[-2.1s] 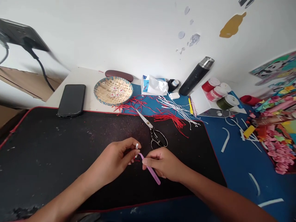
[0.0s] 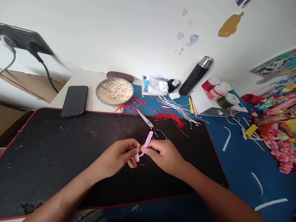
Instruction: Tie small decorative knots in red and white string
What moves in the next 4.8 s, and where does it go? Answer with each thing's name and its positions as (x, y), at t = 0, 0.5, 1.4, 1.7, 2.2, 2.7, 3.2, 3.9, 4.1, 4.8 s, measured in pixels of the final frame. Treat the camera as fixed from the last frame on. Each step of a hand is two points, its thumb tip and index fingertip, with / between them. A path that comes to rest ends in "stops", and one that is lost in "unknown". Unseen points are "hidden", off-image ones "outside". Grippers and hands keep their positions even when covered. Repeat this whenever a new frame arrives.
pink curved tweezers: (147, 142) (145, 138) (138, 141) (139, 142) (139, 137) (138, 139) (135, 135) (140, 132) stops
red and white string knot: (138, 153) (139, 155) (139, 153) (138, 152) (136, 146) (134, 141) (132, 137) (137, 141) (138, 141) (137, 144)
left hand: (143, 148)/(140, 155) (145, 150)/(140, 157) (146, 153)/(142, 155) (145, 150)/(140, 154) (142, 144)/(138, 147) (138, 141)/(138, 139) (136, 137)/(132, 137) (141, 140)/(138, 140) (140, 141)/(138, 141) (141, 144)/(138, 145)
right hand: (143, 148)/(142, 154) (140, 144)/(145, 151) (142, 145)/(145, 153) (145, 143)/(146, 151) (145, 142)/(143, 149) (137, 144)/(136, 150) (136, 138)/(135, 146) (142, 138)/(140, 142) (140, 141)/(140, 142) (142, 145)/(142, 148)

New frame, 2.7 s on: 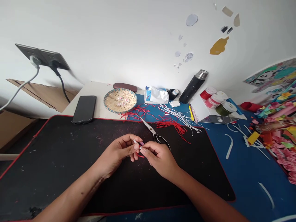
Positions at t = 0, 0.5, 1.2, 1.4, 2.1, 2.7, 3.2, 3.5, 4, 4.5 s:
pink curved tweezers: (142, 144) (139, 140) (144, 138) (144, 138) (145, 139) (152, 135) (155, 136) stops
red and white string knot: (138, 146) (136, 142) (141, 146) (141, 146) (141, 150) stops
left hand: (142, 145)/(142, 144) (141, 142)/(136, 142) (145, 145)/(141, 145) (144, 145)/(141, 146) (145, 149)/(142, 150) (145, 146)/(141, 146) (148, 149)/(141, 149) (149, 149)/(143, 150) (146, 147)/(141, 148) (146, 148)/(141, 148)
right hand: (141, 149)/(139, 155) (139, 144)/(138, 151) (145, 143)/(144, 147) (144, 146)/(143, 147) (145, 151)/(145, 153) (144, 147)/(145, 149) (144, 149)/(145, 153) (145, 151)/(147, 153) (145, 148)/(144, 150) (144, 148)/(143, 150)

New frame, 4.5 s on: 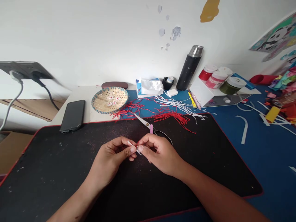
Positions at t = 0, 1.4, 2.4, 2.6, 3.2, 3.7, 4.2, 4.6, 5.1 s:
pink curved tweezers: (151, 131) (151, 133) (154, 134) (159, 135) (152, 147) (149, 144) (137, 145) (143, 138) (146, 152)
red and white string knot: (136, 149) (132, 144) (134, 146) (134, 146) (125, 140) (126, 144) (122, 140) (119, 138) (112, 135)
left hand: (139, 147)/(134, 148) (133, 142)/(130, 144) (135, 145)/(135, 143) (134, 144)/(134, 144) (127, 135)/(127, 138) (127, 139)/(129, 141) (123, 136)/(126, 139) (120, 135)/(123, 136) (110, 130)/(116, 132)
right hand: (138, 147)/(138, 149) (137, 150)/(137, 155) (139, 152)/(139, 159) (138, 152)/(137, 159) (152, 148)/(147, 144) (153, 146)/(153, 147) (135, 144)/(133, 145) (129, 142)/(132, 139) (139, 158)/(138, 156)

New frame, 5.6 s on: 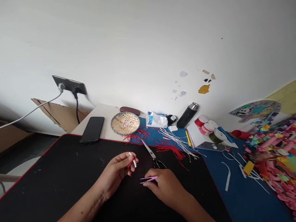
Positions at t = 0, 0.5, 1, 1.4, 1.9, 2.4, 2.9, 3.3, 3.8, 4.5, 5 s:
pink curved tweezers: (149, 179) (154, 172) (153, 175) (152, 177) (152, 179) (153, 179) (152, 179) (152, 179) (152, 180) (155, 172) (152, 173)
red and white string knot: (133, 160) (134, 163) (136, 165) (136, 166) (136, 166) (136, 167) (136, 167) (137, 167) (137, 168) (139, 173) (143, 180)
left hand: (135, 156)/(136, 156) (136, 159)/(138, 159) (138, 160)/(139, 160) (139, 163)/(140, 162) (139, 163)/(140, 162) (140, 164)/(141, 163) (140, 164)/(141, 163) (140, 165)/(141, 163) (141, 165)/(142, 164) (143, 168)/(143, 169) (148, 177)/(146, 179)
right hand: (144, 184)/(144, 183) (145, 174)/(144, 171) (142, 176)/(142, 174) (141, 179)/(140, 175) (141, 180)/(140, 179) (141, 180)/(140, 180) (141, 180)/(140, 180) (141, 182)/(141, 179) (141, 182)/(141, 179) (144, 178)/(143, 183) (144, 179)/(150, 184)

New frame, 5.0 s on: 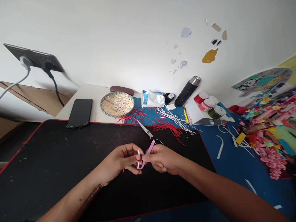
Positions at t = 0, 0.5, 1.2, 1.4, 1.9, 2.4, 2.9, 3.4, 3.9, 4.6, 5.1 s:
pink curved tweezers: (148, 152) (150, 153) (148, 158) (148, 155) (146, 153) (142, 159) (147, 174) (152, 189) (155, 184) (152, 166) (151, 163)
red and white string knot: (139, 160) (140, 162) (138, 166) (137, 164) (134, 159) (133, 155) (136, 157) (138, 163) (137, 164) (136, 158) (137, 159)
left hand: (145, 157)/(143, 158) (139, 168)/(147, 157) (145, 172)/(148, 165) (143, 169)/(146, 161) (141, 166)/(142, 154) (137, 158)/(139, 152) (142, 158)/(142, 154) (143, 166)/(143, 163) (143, 168)/(144, 166) (143, 160)/(143, 156) (143, 157)/(144, 156)
right hand: (141, 159)/(147, 162) (143, 158)/(148, 164) (141, 162)/(150, 167) (141, 157)/(147, 166) (149, 155)/(148, 151) (144, 162)/(143, 166) (143, 171)/(147, 178) (143, 179)/(145, 187) (143, 173)/(146, 185) (144, 168)/(142, 161) (145, 165)/(138, 164)

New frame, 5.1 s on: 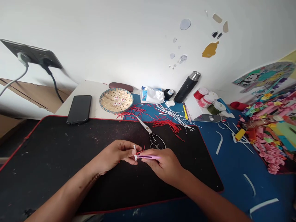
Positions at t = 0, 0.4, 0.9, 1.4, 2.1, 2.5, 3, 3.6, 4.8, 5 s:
pink curved tweezers: (149, 157) (150, 148) (148, 147) (147, 146) (153, 139) (138, 133) (137, 129) (138, 131) stops
red and white string knot: (136, 153) (137, 158) (138, 159) (137, 159) (132, 144) (129, 138) (131, 139) (136, 140) stops
left hand: (141, 151)/(142, 151) (144, 158)/(140, 156) (144, 158)/(141, 157) (144, 159)/(140, 158) (136, 142)/(135, 141) (131, 135)/(131, 133) (136, 136)/(133, 136) (138, 142)/(134, 145) stops
right hand: (143, 159)/(136, 158) (143, 154)/(143, 159) (143, 150)/(147, 158) (142, 149)/(146, 156) (148, 140)/(149, 146) (139, 138)/(144, 146) (132, 140)/(132, 142) (137, 140)/(137, 143) stops

